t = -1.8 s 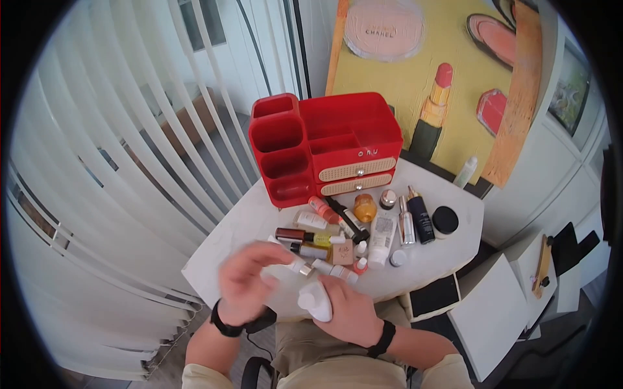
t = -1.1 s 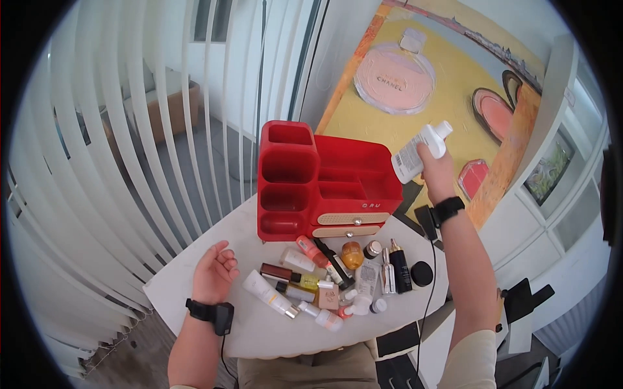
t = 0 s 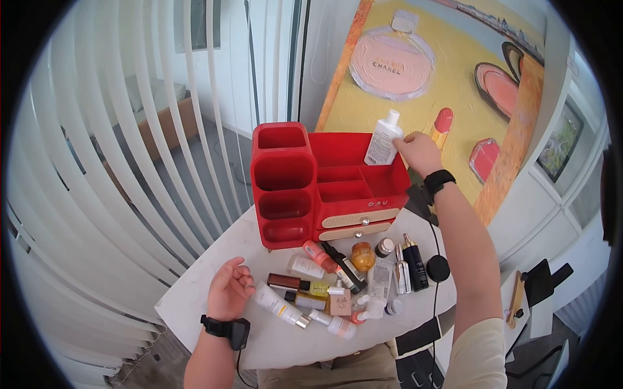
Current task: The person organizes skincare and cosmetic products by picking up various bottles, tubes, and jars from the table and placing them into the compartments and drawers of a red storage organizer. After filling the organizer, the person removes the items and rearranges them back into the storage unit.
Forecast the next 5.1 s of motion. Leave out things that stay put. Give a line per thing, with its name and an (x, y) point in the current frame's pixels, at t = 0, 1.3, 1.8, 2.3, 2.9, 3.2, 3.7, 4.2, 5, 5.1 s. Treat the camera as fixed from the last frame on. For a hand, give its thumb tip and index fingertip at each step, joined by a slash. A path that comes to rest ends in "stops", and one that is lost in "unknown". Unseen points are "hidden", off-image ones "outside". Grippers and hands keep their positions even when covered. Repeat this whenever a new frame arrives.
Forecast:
left hand: (227, 266)/(240, 259) (280, 328)/(290, 308) (284, 325)/(303, 310) (287, 326)/(302, 312) (298, 335)/(315, 317) (304, 342)/(319, 323) (289, 325)/(292, 306) (258, 286)/(261, 277) (332, 306)/(337, 294) (343, 309)/(349, 296)
right hand: (396, 142)/(408, 143) (435, 292)/(426, 296) (434, 291)/(426, 296) (429, 294)/(424, 297) (425, 297)/(421, 298) (423, 298)/(418, 300) (422, 299)/(417, 298) (419, 293)/(431, 285) (435, 289)/(429, 299) (438, 289)/(432, 298)

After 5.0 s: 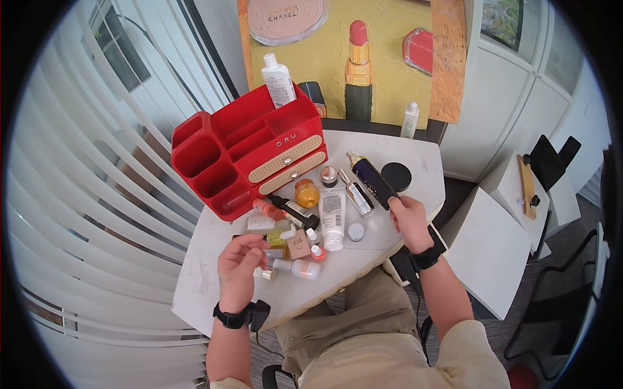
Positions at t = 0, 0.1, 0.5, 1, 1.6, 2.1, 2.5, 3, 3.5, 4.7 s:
navy pump bottle with gold top: (373, 181) (373, 178) (354, 185) (313, 190) (247, 87) (262, 88) stops
slim silver bottle: (356, 194) (356, 194) (356, 194) (356, 194) (353, 190) (350, 192) (351, 189) (318, 98) (251, 90) (243, 97)
left hand: (255, 249)/(258, 237) (270, 250)/(272, 236) (299, 233)/(296, 207) (316, 194)/(304, 166) (253, 82)/(241, 85) (267, 93)/(260, 93) (254, 100)/(244, 89) (179, 233)/(184, 217) (183, 240)/(190, 225) (185, 237)/(193, 222)
right hand: (390, 200)/(390, 214) (392, 199)/(391, 212) (383, 217)/(377, 207) (359, 233)/(349, 207) (351, 195)/(364, 185) (347, 196)/(361, 186) (349, 193)/(362, 183) (306, 106)/(314, 88) (242, 104)/(248, 91) (235, 120)/(239, 115)

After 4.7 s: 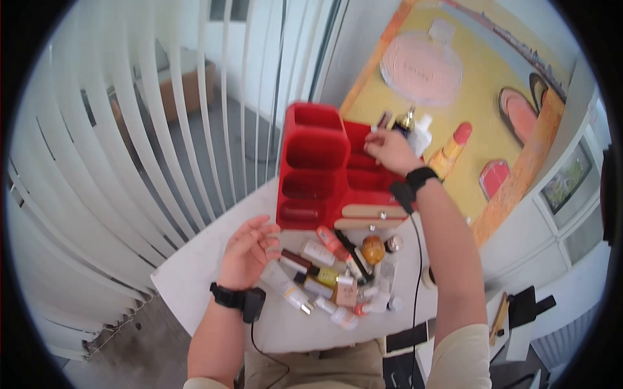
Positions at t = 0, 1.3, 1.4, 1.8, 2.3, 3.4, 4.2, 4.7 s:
small coral dropper bottle with white cap: (361, 308) (361, 308) (361, 308) (361, 308) (361, 308) (366, 312) (388, 208) (361, 164)
left hand: (252, 229)/(266, 216) (308, 276)/(315, 262) (310, 285)/(319, 272) (280, 295)/(286, 281) (331, 322)/(342, 308) (376, 316)/(380, 311) (395, 212)/(395, 204) (367, 158)/(364, 155)
right hand: (366, 146)/(367, 142) (393, 324)/(396, 315) (383, 328)/(385, 320) (377, 327)/(381, 332) (381, 325)/(377, 323) (396, 311)/(405, 297) (402, 311)/(409, 304) (406, 309)/(411, 304)

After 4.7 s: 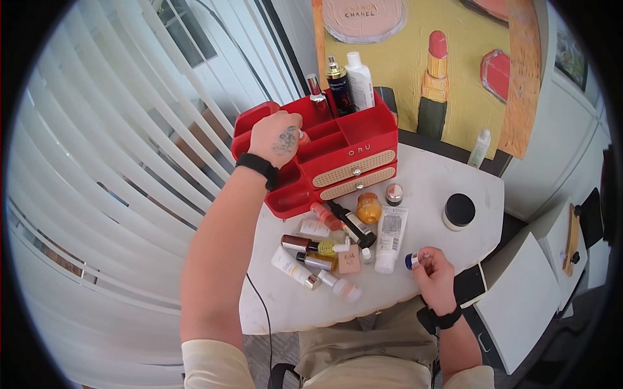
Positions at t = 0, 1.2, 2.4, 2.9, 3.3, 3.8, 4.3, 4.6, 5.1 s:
small blue jar with silver lid: (415, 261) (351, 171) (332, 148) stops
large white tube: (390, 239) (390, 239) (390, 239) (391, 239) (394, 236) (414, 213) (327, 85) stops
left hand: (296, 131)/(294, 130) (233, 233)/(241, 224) (243, 235)/(252, 225) (247, 237)/(256, 226) stops
right hand: (416, 264)/(420, 257) (354, 179)/(360, 166) (374, 201)/(383, 187) (381, 235)/(411, 205) (386, 225)/(404, 212) (417, 192)/(417, 190) (333, 71)/(335, 66) (327, 72)/(329, 69) (328, 78)/(332, 73)

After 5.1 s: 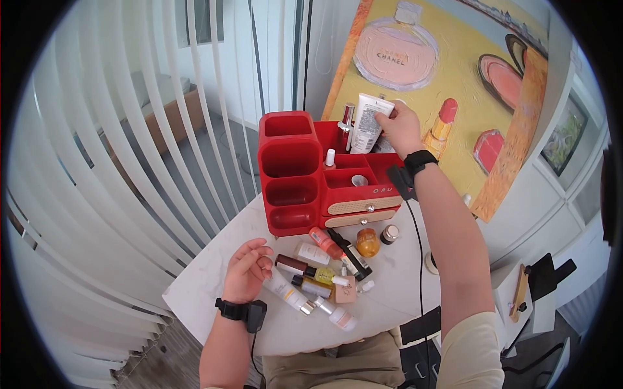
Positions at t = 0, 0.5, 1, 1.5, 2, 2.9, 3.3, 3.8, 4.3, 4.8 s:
black spray bottle with label: (351, 257) (351, 257) (351, 257) (351, 257) (351, 257) (352, 260) (351, 259) (366, 252) (366, 129) (333, 133)
left hand: (254, 252)/(263, 241) (255, 251)/(263, 242) (255, 251)/(263, 241) (275, 262)/(282, 249) (354, 260)/(361, 248) (341, 247)/(345, 243) (337, 245)/(344, 241) (358, 248)/(370, 239) (357, 116)/(363, 101) (335, 117)/(336, 108)
right hand: (376, 115)/(378, 112) (385, 124)/(398, 104) (408, 200)/(404, 189) (399, 252)/(393, 252) (398, 250)/(392, 249) (390, 261)/(387, 257) stops

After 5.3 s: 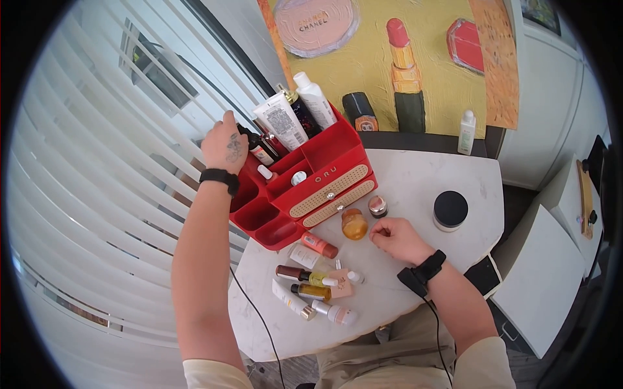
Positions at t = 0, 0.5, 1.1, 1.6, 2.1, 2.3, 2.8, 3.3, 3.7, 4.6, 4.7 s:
round amber jar: (353, 224) (351, 226) (357, 222) (339, 215) (208, 159) (218, 165) (225, 170) stops
white sunscreen tube with metallic cap: (292, 300) (292, 300) (292, 300) (292, 300) (292, 300) (292, 300) (292, 300) (293, 303) (291, 309) (289, 316) (287, 316)
pale pink pump bottle with silver collar: (337, 313) (337, 313) (337, 313) (337, 313) (337, 313) (337, 313) (337, 313) (337, 313) (337, 313) (327, 321) (328, 323)
left hand: (236, 132)/(231, 123) (344, 243)/(350, 222) (356, 226)/(353, 210) (329, 240)/(334, 208) (218, 162)/(203, 152) (226, 164)/(218, 160) (213, 207)/(210, 196) (288, 319)/(295, 301) (286, 317)/(291, 302) (285, 329)/(283, 311) (283, 331)/(280, 311)
right hand: (374, 238)/(373, 238) (377, 234)/(374, 232) (371, 241)/(364, 231) (371, 242)/(369, 238) (374, 238)/(368, 234) (374, 239)/(368, 235) (374, 237)/(369, 233) (373, 237)/(370, 233) (376, 237)/(371, 232) (332, 340)/(330, 323) (332, 340)/(327, 321)

